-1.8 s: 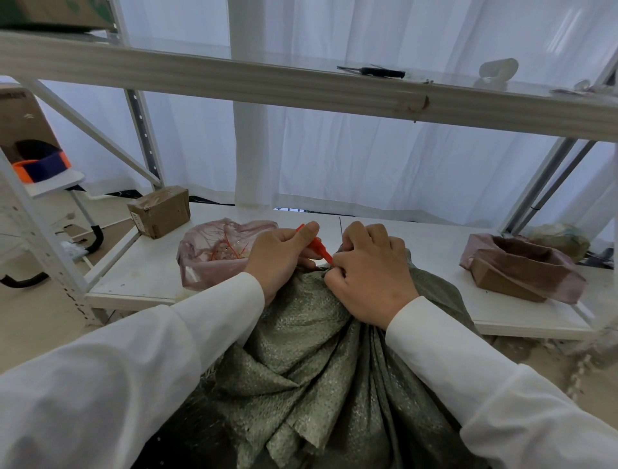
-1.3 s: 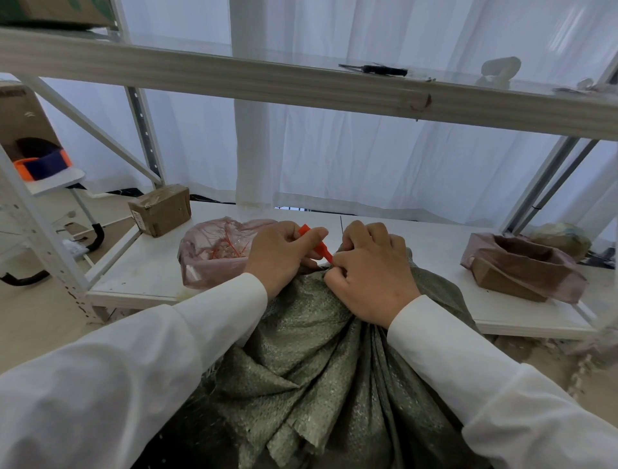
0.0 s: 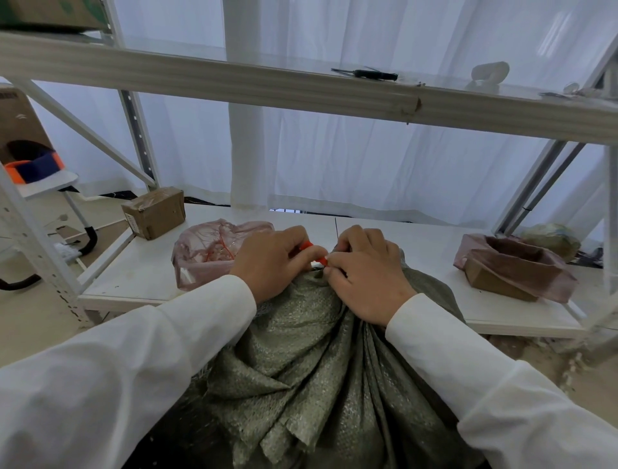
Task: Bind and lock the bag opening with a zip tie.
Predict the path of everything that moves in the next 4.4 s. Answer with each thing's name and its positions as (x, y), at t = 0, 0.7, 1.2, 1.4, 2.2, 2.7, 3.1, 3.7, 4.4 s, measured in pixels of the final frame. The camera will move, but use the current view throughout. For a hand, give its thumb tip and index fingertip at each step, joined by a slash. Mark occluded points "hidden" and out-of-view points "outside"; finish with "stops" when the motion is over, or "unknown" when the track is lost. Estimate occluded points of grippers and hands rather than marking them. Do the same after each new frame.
left hand: (328, 248)/(303, 257) (325, 260)/(314, 260) (305, 219)/(327, 257) (325, 246)/(318, 259) (328, 255)/(330, 257) (316, 242)/(314, 258) (317, 244)/(314, 259) (326, 250)/(326, 260) (321, 250)/(315, 266)
right hand: (324, 261)/(325, 270) (319, 256)/(330, 265) (313, 255)/(328, 262) (308, 258)/(325, 264) (321, 254)/(324, 263) (328, 274)/(342, 244) (330, 281)/(338, 279) (331, 267)/(327, 277) (331, 281)/(337, 276)

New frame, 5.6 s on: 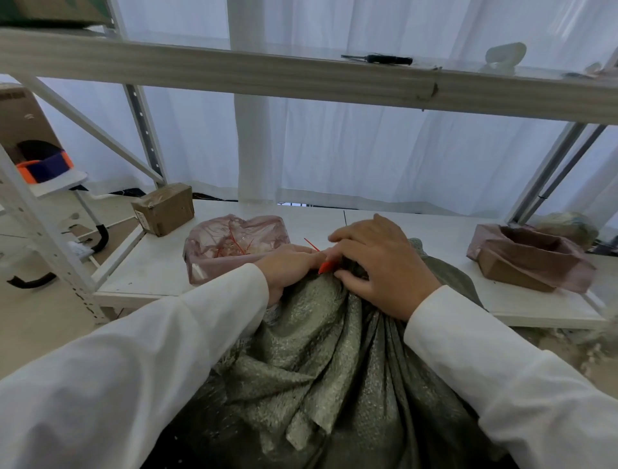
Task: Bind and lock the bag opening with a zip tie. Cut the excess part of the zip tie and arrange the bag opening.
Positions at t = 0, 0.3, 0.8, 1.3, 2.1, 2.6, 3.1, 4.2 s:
black-handled scissors: (380, 59) (380, 59) (380, 59) (380, 59) (358, 57) (396, 180) (335, 200) (349, 228)
left hand: (338, 254)/(334, 269) (344, 255)/(331, 268) (299, 210)/(308, 225) (321, 244)/(324, 237) (305, 238)/(311, 245) (337, 235)/(336, 198) (334, 197)/(343, 197) (321, 247)/(320, 252)
right hand: (336, 270)/(330, 258) (332, 261)/(333, 261) (346, 236)/(348, 215) (354, 232)/(354, 211) (352, 90)/(360, 59) (385, 191)/(379, 180) (366, 205)/(352, 202) (372, 200)/(316, 279)

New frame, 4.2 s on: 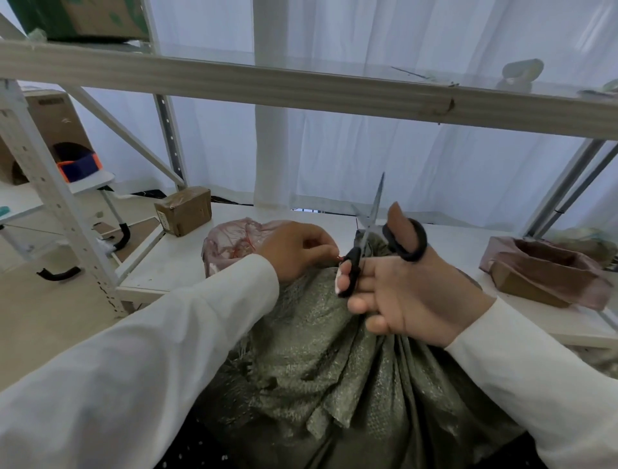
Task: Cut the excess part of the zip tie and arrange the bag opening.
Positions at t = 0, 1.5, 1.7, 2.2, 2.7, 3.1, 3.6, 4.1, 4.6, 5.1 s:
red zip tie: (341, 260) (345, 260) (348, 259) (356, 269) stops
black-handled scissors: (369, 232) (350, 284) (353, 285) (350, 285) (343, 286) (345, 287) (355, 273) (360, 189) (374, 39) (366, 72)
thin red zip tie tail: hidden hidden hidden hidden hidden hidden (338, 248) (270, 204) hidden hidden
left hand: (338, 250)/(337, 255) (333, 238)/(337, 249) (336, 237)/(340, 248) (330, 241)/(332, 254) (331, 243)/(336, 256) (327, 240)/(332, 256) (326, 236)/(332, 250) (256, 194)/(264, 204) (217, 207)/(226, 206) (213, 228)/(218, 245)
right hand: (392, 206)/(336, 278) (355, 257)/(315, 315) (358, 262)/(316, 314) (335, 272)/(321, 317) (341, 268)/(316, 314) (336, 266)/(317, 312) (341, 257)/(327, 297) (333, 201)/(366, 234) (365, 70)/(393, 63) (380, 65)/(391, 67)

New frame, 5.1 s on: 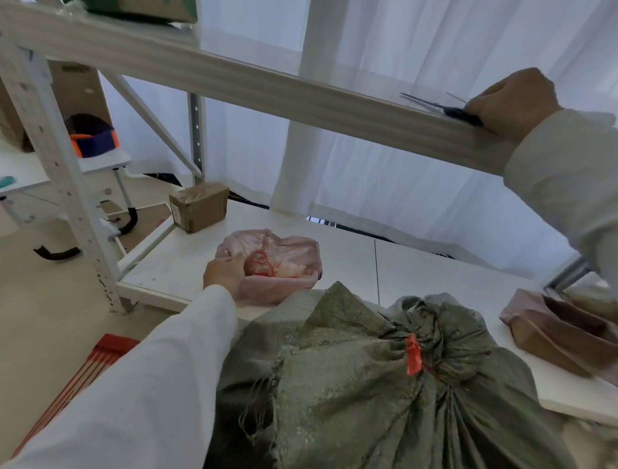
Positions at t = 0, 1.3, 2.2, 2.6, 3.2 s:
green woven sack: (396, 396) (386, 446) (497, 460) (495, 451) (482, 458)
red zip tie: (413, 354) (413, 354) (582, 363) (582, 352) (538, 362)
left hand: (236, 248)/(238, 265) (326, 388)/(316, 348) (385, 377)/(375, 344) (402, 420)/(398, 366) (393, 408)/(382, 392)
right hand: (468, 107)/(476, 109) (478, 438)/(428, 299) (600, 381)/outside (603, 328)/outside (560, 337)/(568, 325)

